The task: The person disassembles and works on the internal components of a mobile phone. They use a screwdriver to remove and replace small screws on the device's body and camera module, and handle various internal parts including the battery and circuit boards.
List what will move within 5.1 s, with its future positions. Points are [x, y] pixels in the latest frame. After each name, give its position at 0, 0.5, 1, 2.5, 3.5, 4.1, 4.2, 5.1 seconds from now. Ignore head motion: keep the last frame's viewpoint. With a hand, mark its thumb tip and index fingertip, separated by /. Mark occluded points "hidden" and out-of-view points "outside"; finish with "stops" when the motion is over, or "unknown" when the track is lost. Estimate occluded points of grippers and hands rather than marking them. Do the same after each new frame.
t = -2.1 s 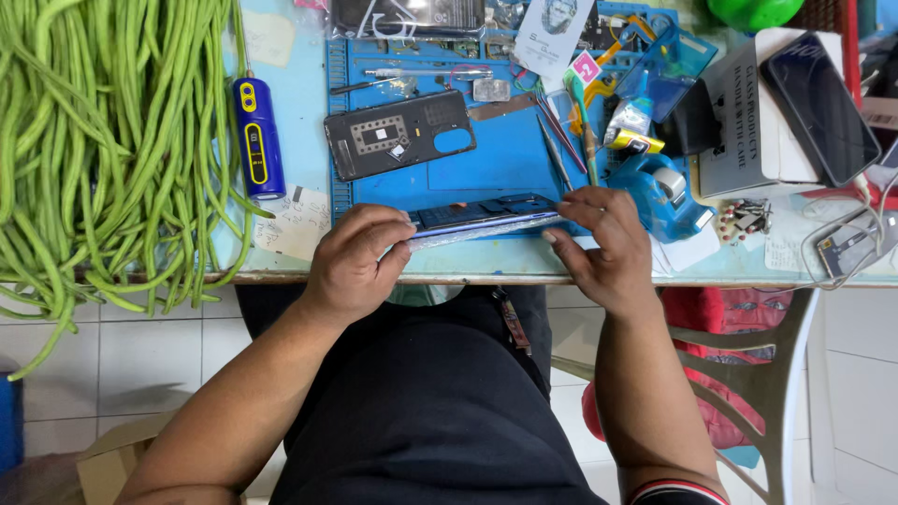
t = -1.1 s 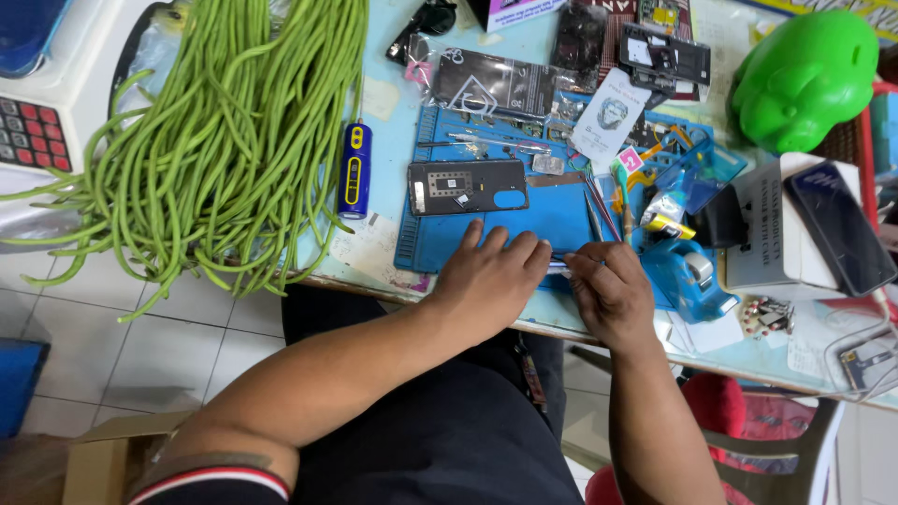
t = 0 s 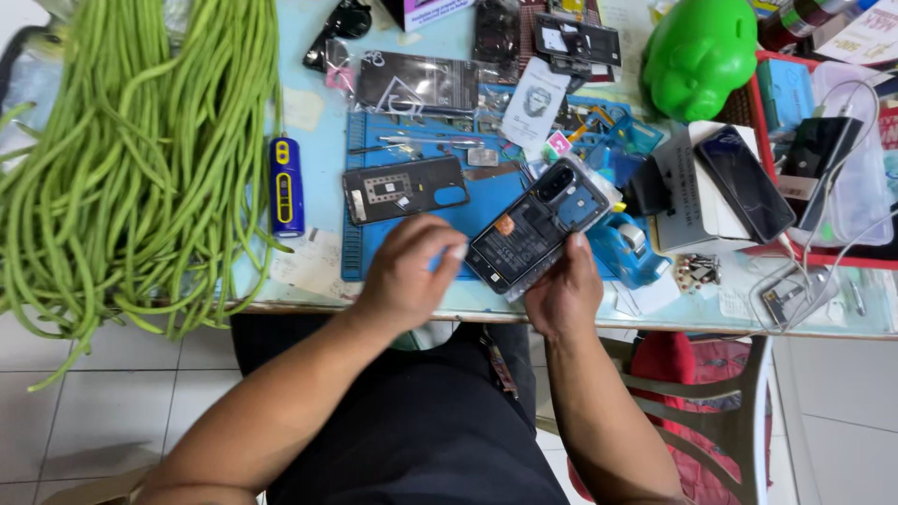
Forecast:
opened black smartphone with bubble wrap backing: [537, 229] [521, 239] [508, 243] [568, 244] [476, 235] stops
silver precision screwdriver with red cap: [543, 190] [543, 190] [543, 190] [543, 190] [543, 190] [551, 197] [550, 178] [518, 124]
left hand: [462, 249]/[459, 240] [481, 242]/[471, 237] [486, 248]/[479, 243] [426, 261]/[422, 230] [387, 239]/[392, 223] [400, 254]/[392, 228] [397, 251]/[393, 228] [438, 293]/[419, 212]
right hand: [577, 237]/[556, 215] [570, 231]/[538, 211] [517, 241]/[516, 222] [574, 245]/[568, 216] [515, 293]/[509, 278] [563, 222]/[581, 217] [578, 209]/[594, 206] [512, 140]/[546, 79]

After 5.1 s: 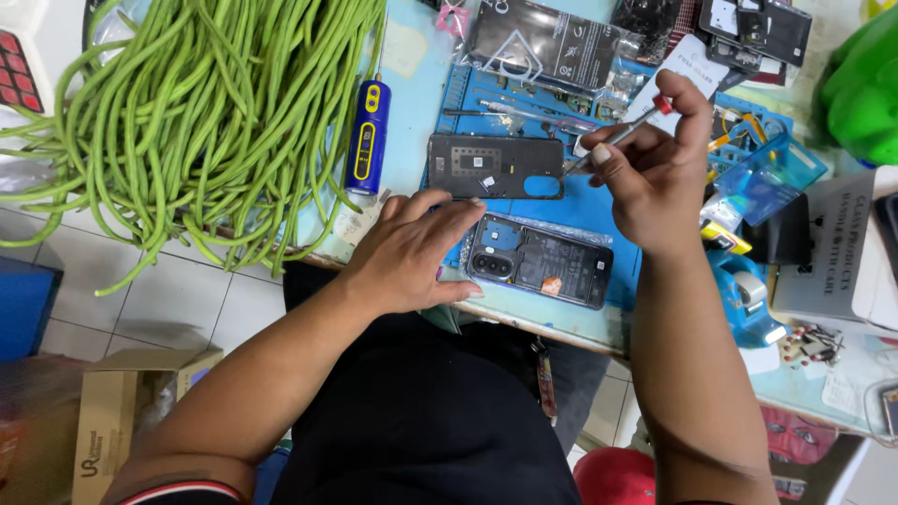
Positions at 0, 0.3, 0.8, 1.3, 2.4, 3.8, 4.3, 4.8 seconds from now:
silver precision screwdriver with red cap: [617, 136] [563, 174] [543, 185] [525, 205] [489, 219] [498, 213] [506, 207] [498, 212]
left hand: [470, 294]/[476, 204] [478, 288]/[480, 210] [480, 286]/[481, 222] [476, 287]/[480, 225] [477, 296]/[477, 234] [481, 294]/[471, 248] stops
right hand: [602, 152]/[665, 92] [545, 195]/[578, 128] [534, 209]/[554, 149] [526, 216]/[517, 187] [502, 218]/[498, 178] [515, 226]/[524, 217] [518, 216]/[501, 187] [506, 209]/[500, 177]

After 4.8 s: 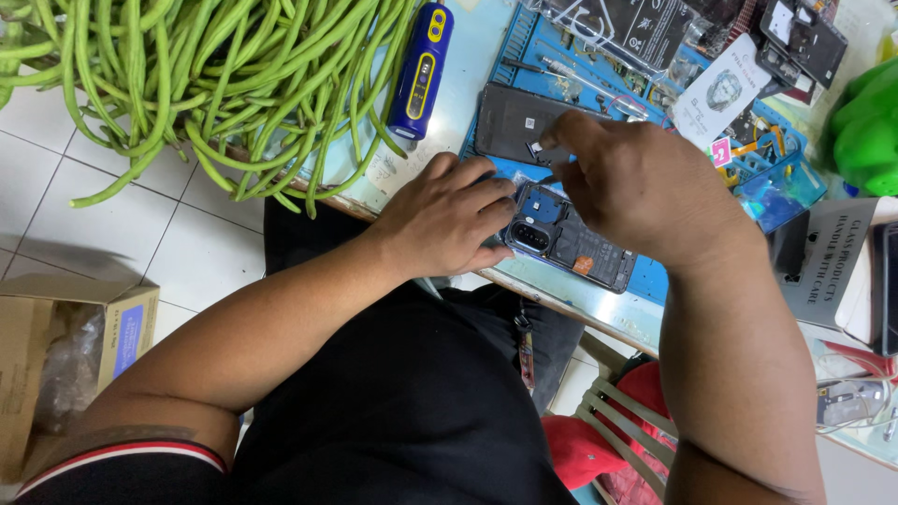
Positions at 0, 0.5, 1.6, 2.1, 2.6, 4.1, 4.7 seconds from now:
opened black smartphone with bubble wrap backing: [568, 236] [573, 240] [566, 217] stops
left hand: [504, 261]/[502, 213] [508, 260]/[514, 206] [508, 253]/[547, 202] [507, 257]/[545, 204] stops
right hand: [556, 174]/[556, 136] [562, 181]/[552, 138] [542, 254]/[570, 229] stops

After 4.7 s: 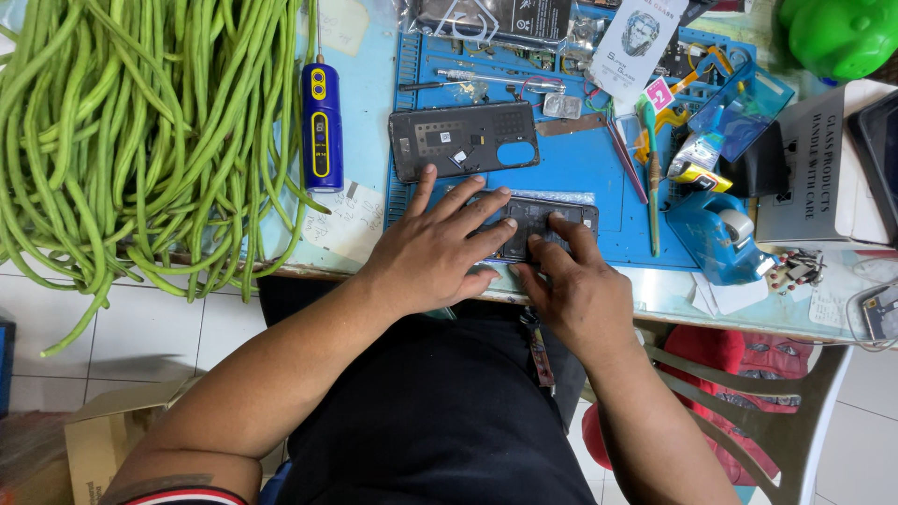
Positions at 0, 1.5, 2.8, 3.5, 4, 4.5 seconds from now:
silver precision screwdriver with red cap: hidden [606, 171] [605, 177] [593, 179] [597, 182] [612, 203]
left hand: [491, 281]/[510, 227] [476, 277]/[474, 225] [474, 268]/[473, 217] [481, 228]/[481, 194] [533, 215]/[528, 200] [530, 217]/[521, 210]
right hand: [517, 270]/[535, 241] [592, 178]/[633, 123] [589, 180]/[635, 141] [591, 180]/[634, 140] [597, 182]/[638, 146] [603, 207]/[667, 174]

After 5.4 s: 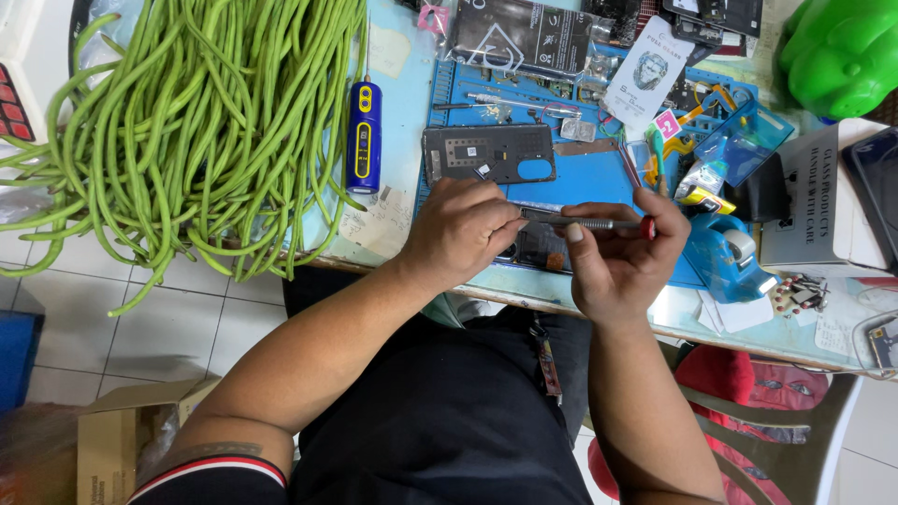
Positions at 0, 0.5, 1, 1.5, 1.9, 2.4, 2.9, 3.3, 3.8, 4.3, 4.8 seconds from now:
silver precision screwdriver with red cap: [592, 223] [588, 212] [581, 217] [548, 205] [542, 210] [545, 205] [544, 209] [535, 210] [534, 212] [535, 209] [543, 214]
left hand: [522, 227]/[513, 223] [471, 231]/[476, 221] [496, 269]/[502, 236] [515, 276]/[514, 232] [517, 274]/[514, 229] [514, 273]/[512, 230] [514, 274]/[511, 231] [513, 272]/[509, 227] [512, 273]/[509, 231] [513, 271]/[512, 225] [516, 274]/[507, 223]
right hand: [573, 231]/[639, 197] [568, 221]/[615, 180] [562, 222]/[604, 180] [568, 204]/[555, 167] [544, 204]/[547, 167] [543, 208]/[533, 169] [540, 213]/[527, 176] [533, 209]/[532, 164] [537, 204]/[540, 172] [537, 196]/[546, 169] [553, 213]/[542, 175]

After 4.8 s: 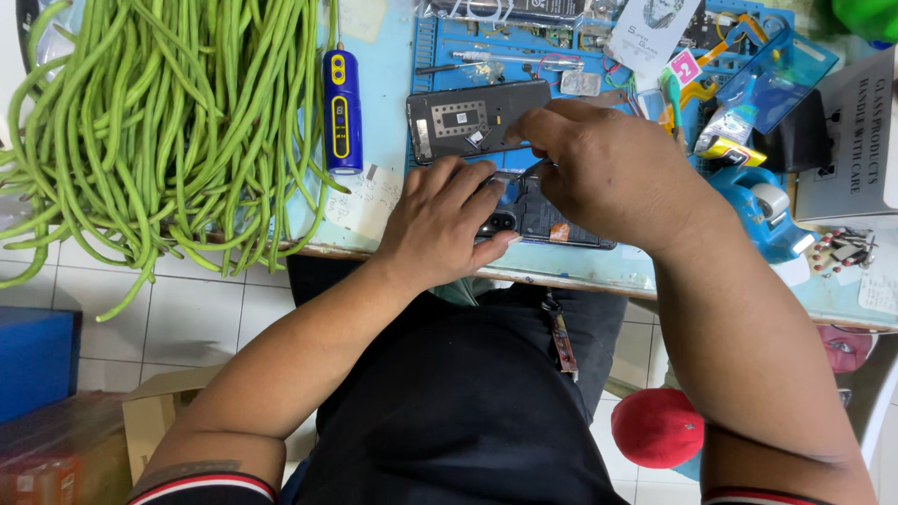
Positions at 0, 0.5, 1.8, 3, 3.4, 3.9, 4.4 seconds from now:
opened black smartphone with bubble wrap backing: [546, 212] [544, 214] [539, 220] [609, 175] [550, 172] [527, 205] [536, 207]
silver precision screwdriver with red cap: [529, 173] [524, 175] [580, 202] [648, 119] [609, 130] [610, 207] [617, 191]
left hand: [509, 242]/[497, 188] [509, 244]/[494, 182] [487, 261]/[502, 187] [538, 147]/[520, 105] [498, 183]/[499, 154] [448, 232]/[467, 215] [488, 184]/[486, 176]
right hand: [540, 171]/[524, 129] [531, 172]/[537, 129] [570, 265]/[574, 213] [672, 140]/[666, 135] [611, 180]/[624, 162] [589, 245]/[602, 216] [617, 198]/[620, 182]

